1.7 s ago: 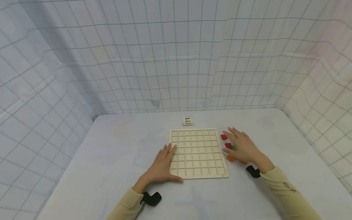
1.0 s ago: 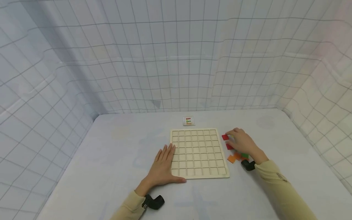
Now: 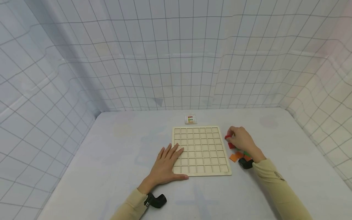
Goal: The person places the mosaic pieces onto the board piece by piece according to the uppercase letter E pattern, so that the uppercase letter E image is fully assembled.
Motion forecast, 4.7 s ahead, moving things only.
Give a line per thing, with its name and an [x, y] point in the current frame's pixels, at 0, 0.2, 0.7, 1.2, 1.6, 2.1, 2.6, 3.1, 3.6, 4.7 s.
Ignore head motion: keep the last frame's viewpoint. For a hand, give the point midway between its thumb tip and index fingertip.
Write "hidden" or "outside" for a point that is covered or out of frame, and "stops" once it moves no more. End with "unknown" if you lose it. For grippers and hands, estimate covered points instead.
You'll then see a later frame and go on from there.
red square tile: [228, 137] [226, 136] [202, 136] [191, 136] stops
right hand: [222, 138] [219, 136] [197, 136] [187, 135] [186, 135] [186, 135] [186, 137] [194, 142] [216, 143] [225, 147]

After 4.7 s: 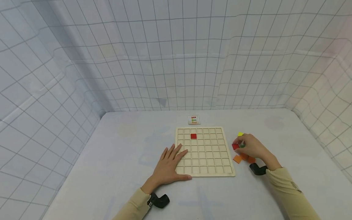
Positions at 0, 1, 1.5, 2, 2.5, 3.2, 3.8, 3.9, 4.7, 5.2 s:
red square tile: [235, 146] [235, 145] [228, 141] [213, 137] [203, 135] [200, 135] stops
right hand: [228, 148] [227, 147] [221, 143] [207, 138] [199, 135] [196, 134] [196, 136] [196, 136] [214, 139] [236, 137]

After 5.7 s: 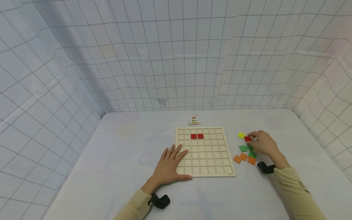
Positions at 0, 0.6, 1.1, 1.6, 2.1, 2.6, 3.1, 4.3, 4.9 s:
red square tile: [247, 139] [248, 138] [246, 138] [246, 139] [241, 139] [223, 139] [210, 137] [207, 135] [207, 136]
right hand: [241, 140] [241, 140] [239, 139] [239, 140] [235, 140] [216, 140] [205, 137] [203, 134] [203, 134]

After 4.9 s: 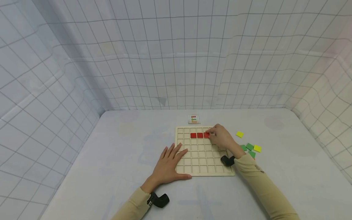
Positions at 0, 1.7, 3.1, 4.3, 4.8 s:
yellow square tile: [240, 134] [240, 135] [228, 140] [195, 141] [194, 141]
right hand: [202, 134] [233, 136] [222, 140] [191, 141] [189, 140]

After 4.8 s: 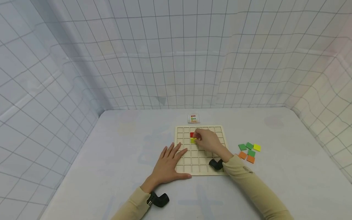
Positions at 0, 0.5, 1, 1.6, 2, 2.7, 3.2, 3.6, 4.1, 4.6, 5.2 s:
green square tile: [242, 147] [242, 147] [242, 147] [242, 147] [242, 146] [242, 146] [240, 146] [237, 147] [235, 145] [212, 145] [194, 147]
right hand: [189, 140] [189, 139] [189, 141] [201, 146] [219, 146] [236, 148] [232, 147] [230, 147] [228, 146] [205, 146] [190, 146]

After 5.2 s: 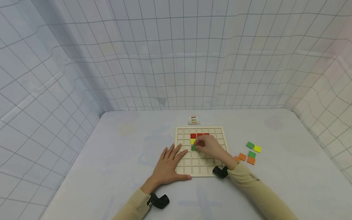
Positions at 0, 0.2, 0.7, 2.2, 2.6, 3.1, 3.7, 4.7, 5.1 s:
green square tile: [250, 145] [250, 145] [250, 145] hidden [250, 145] [245, 147] [237, 147] [207, 147] [201, 147]
right hand: [190, 147] [189, 147] [190, 147] [228, 146] [242, 146] [239, 148] [232, 147] [203, 148] [197, 147]

